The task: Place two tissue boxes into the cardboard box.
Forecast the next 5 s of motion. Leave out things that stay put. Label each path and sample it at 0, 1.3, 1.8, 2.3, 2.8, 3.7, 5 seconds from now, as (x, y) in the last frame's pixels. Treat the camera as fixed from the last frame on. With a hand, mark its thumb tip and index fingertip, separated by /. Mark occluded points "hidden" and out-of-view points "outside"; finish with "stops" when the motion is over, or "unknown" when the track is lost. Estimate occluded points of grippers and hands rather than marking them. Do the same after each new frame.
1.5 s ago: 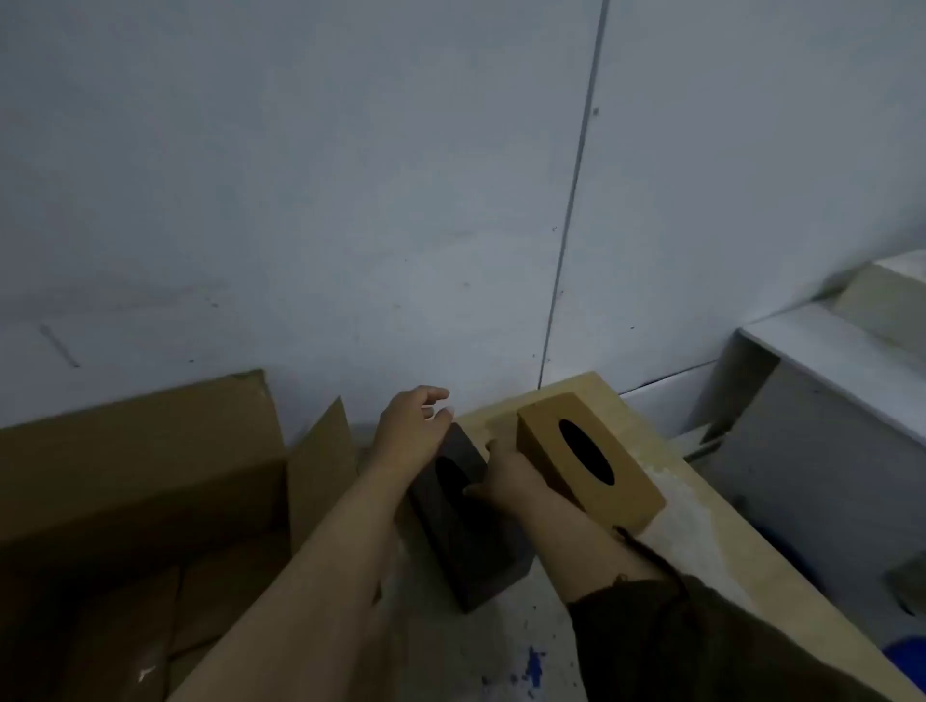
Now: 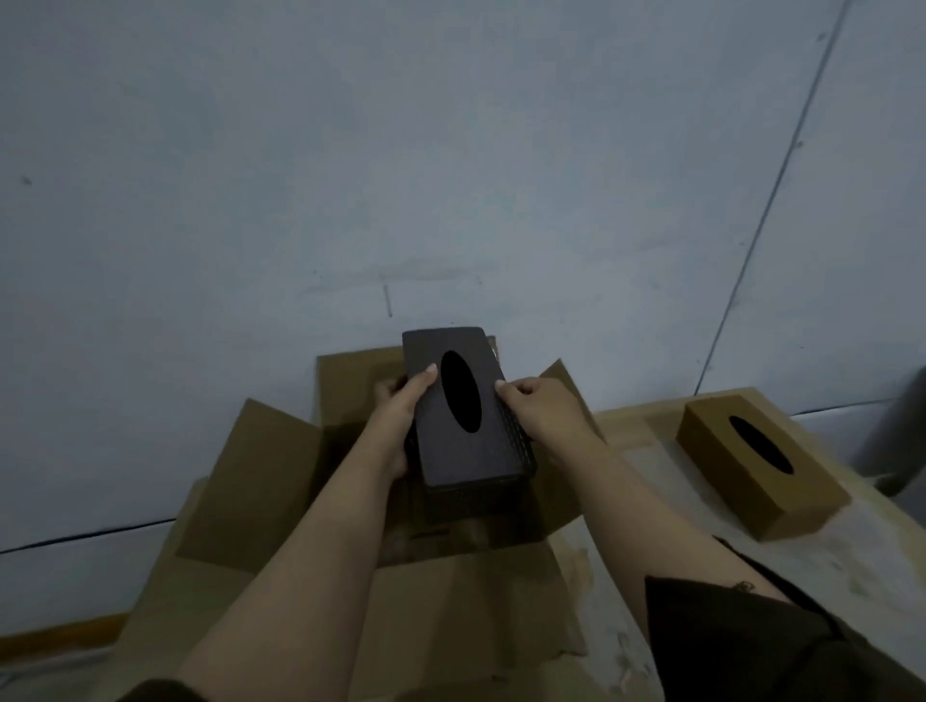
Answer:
dark gray tissue box: (463, 410) (486, 493) (477, 490) stops
tan tissue box: (761, 463) (761, 463) (761, 463) (761, 455) (728, 384) (446, 423) (377, 505)
left hand: (442, 368)/(413, 380) (485, 476)/(444, 458) (619, 429)/(630, 421) (691, 433)/(694, 427) (714, 362)/(699, 384) (410, 386)/(424, 409) (361, 491)/(347, 470)
right hand: (497, 375)/(499, 395) (529, 469)/(528, 445) (655, 454)/(654, 436) (752, 473)/(744, 441) (711, 406)/(725, 361) (458, 416)/(471, 409) (411, 516)/(404, 526)

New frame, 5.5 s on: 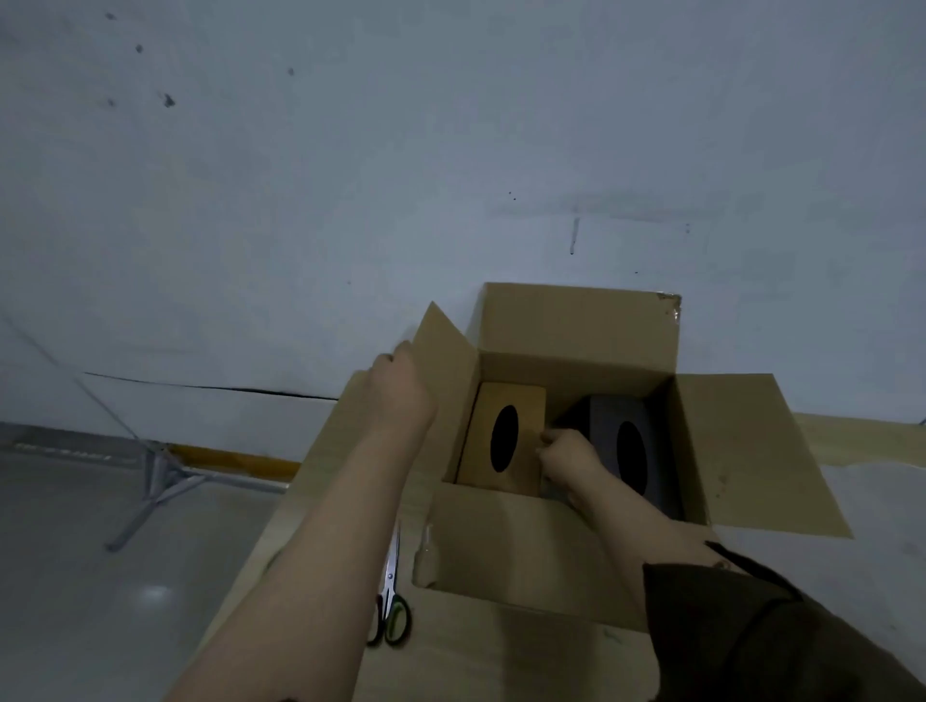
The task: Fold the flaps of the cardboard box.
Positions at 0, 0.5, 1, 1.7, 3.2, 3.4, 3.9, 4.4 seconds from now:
cardboard box: (564, 463) (564, 471) (584, 473) (571, 481) (569, 439) (571, 439) (572, 444) (572, 451)
left hand: (412, 386)/(405, 343) (545, 457)/(534, 418) (582, 496)/(546, 441) (544, 576)/(554, 476) (566, 429)/(571, 412) (567, 427)/(570, 401) (567, 424)/(560, 368) (558, 436)/(552, 399)
right hand: (542, 451)/(539, 442) (631, 463)/(630, 439) (744, 516)/(735, 515) (609, 637)/(603, 504) (629, 382)/(630, 378) (641, 362)/(660, 353) (680, 378)/(649, 398) (596, 436)/(596, 402)

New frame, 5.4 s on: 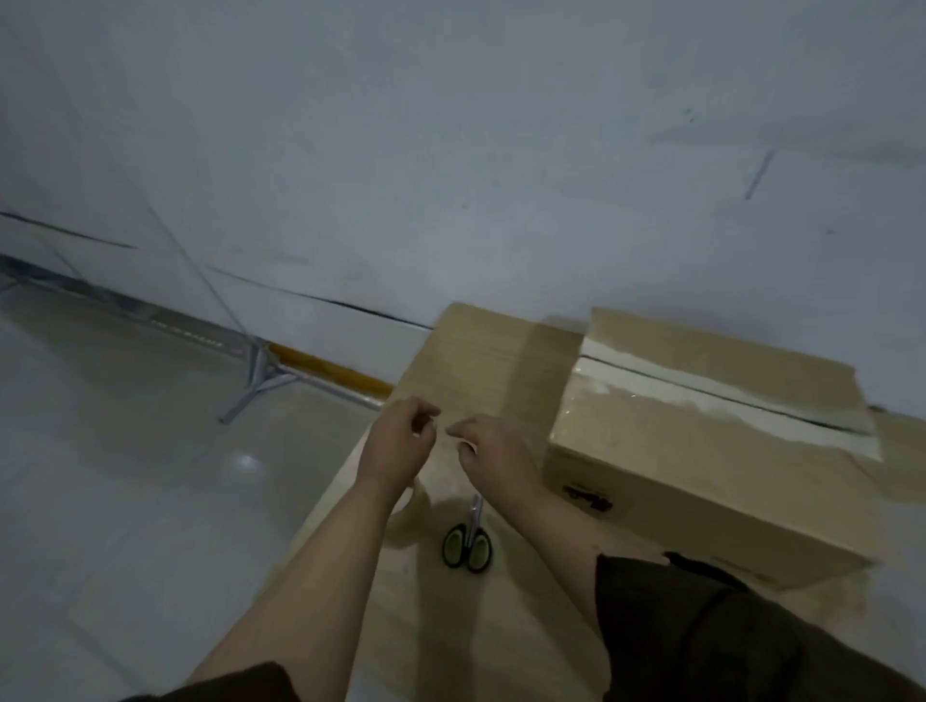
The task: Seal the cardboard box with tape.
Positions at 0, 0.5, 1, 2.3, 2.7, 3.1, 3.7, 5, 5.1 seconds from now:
roll of clear tape: (407, 510) (385, 488) (415, 409) (769, 323) (788, 371) (771, 387) (746, 403) (759, 411) (758, 409)
left hand: (430, 424)/(437, 414) (404, 502)/(401, 502) (423, 435)/(408, 435) (800, 311)/(735, 319) (814, 352)/(753, 359) (807, 372)/(748, 369) (810, 388)/(764, 364) (805, 375)/(765, 361) (804, 368)/(769, 359)
right hand: (463, 441)/(446, 426) (436, 473)/(424, 454) (444, 405)/(441, 404) (836, 319)/(833, 335) (856, 371)/(862, 386) (860, 404)/(867, 418) (897, 424)/(890, 432) (875, 453)/(851, 438) (849, 449)/(834, 436)

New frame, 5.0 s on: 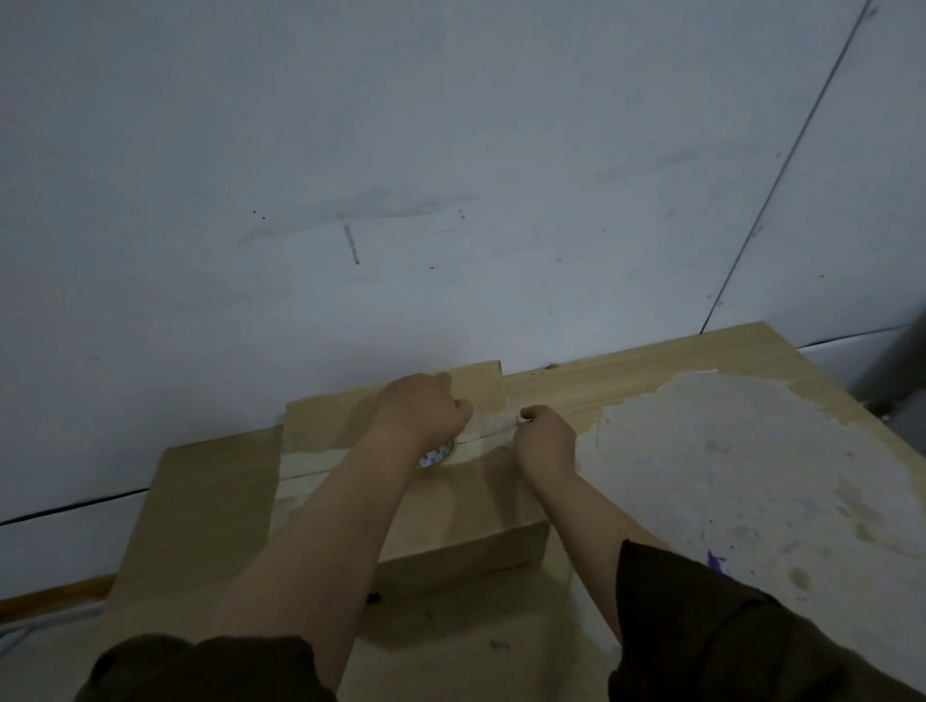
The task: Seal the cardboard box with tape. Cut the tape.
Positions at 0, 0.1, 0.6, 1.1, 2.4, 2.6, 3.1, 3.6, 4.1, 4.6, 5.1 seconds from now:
roll of clear tape: (435, 443) (432, 443) (419, 433) (347, 443) (228, 476) (228, 480) (194, 500) (209, 518) (211, 526) (247, 527) (243, 526)
left hand: (459, 391)/(436, 389) (455, 387)/(436, 388) (409, 385)/(418, 414) (350, 401)/(333, 430) (249, 428)/(225, 455) (241, 428)/(219, 459) (228, 445)/(214, 465) (240, 469)/(224, 491) (255, 468)/(226, 504) (277, 482)/(263, 507) (204, 559)/(209, 556)
right hand: (533, 424)/(521, 416) (515, 432)/(510, 421) (464, 451)/(492, 400) (430, 453)/(472, 400) (363, 469)/(407, 409) (313, 489)/(349, 419) (317, 491)/(352, 424) (318, 491)/(351, 424) (295, 499)/(285, 447) (263, 521)/(280, 456) (226, 636)/(217, 636)

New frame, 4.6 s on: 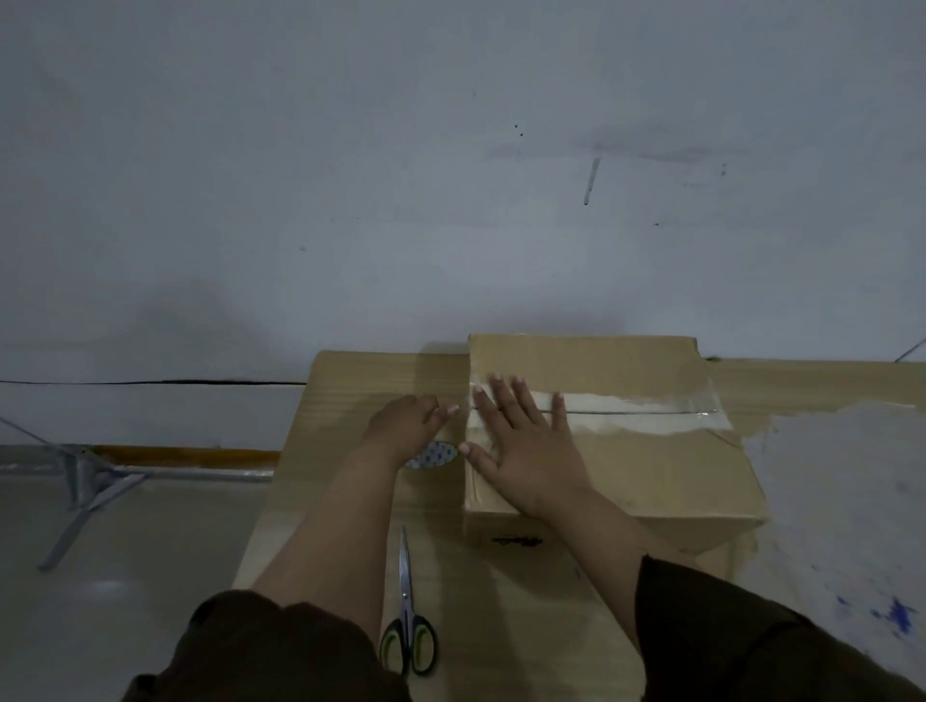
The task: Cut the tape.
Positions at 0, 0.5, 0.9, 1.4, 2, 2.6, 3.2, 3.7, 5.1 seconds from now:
roll of clear tape: (430, 441) (428, 440) (428, 440) (428, 440) (428, 440) (435, 443) (404, 426) (401, 433) (397, 436)
black and green scissors: (408, 614) (408, 614) (404, 617) (384, 572) (362, 462) (448, 475) (436, 493) (425, 465) (432, 464)
left hand: (453, 407)/(433, 427) (384, 460)/(385, 459) (391, 580)/(391, 581) (384, 525)/(377, 540) (373, 414)/(390, 416) (443, 404)/(450, 406) (446, 386)/(439, 396) (442, 386)/(440, 401) (438, 393)/(437, 398)
right hand: (466, 441)/(478, 383) (414, 536)/(404, 534) (424, 575)/(410, 572) (408, 539)/(392, 538) (369, 482)/(366, 465) (427, 474)/(443, 462) (412, 477)/(437, 506) (407, 440)/(431, 464) (413, 438)/(431, 465)

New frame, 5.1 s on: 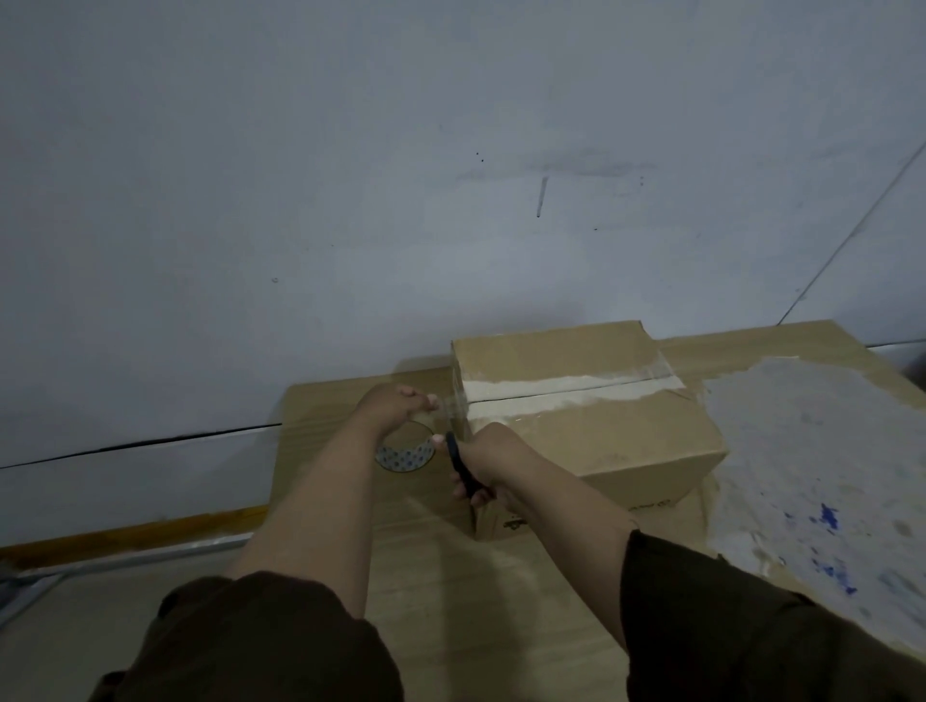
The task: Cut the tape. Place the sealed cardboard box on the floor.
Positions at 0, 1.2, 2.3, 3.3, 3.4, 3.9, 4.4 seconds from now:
roll of clear tape: (405, 444) (359, 440) (347, 617) hidden hidden hidden hidden
black and green scissors: (457, 454) (429, 465) (439, 580) (453, 602) stops
left hand: (437, 397)/(434, 404) (380, 419)/(389, 411) (380, 611)/(369, 562) (433, 421)/(432, 423) (437, 409)/(436, 410) (446, 405)/(450, 414) (451, 420)/(437, 414)
right hand: (432, 436)/(449, 460) (415, 476)/(432, 490) (444, 594)/(449, 578) (500, 425)/(481, 418) (517, 410)/(497, 394) (521, 416)/(516, 384) (521, 415)/(517, 383)

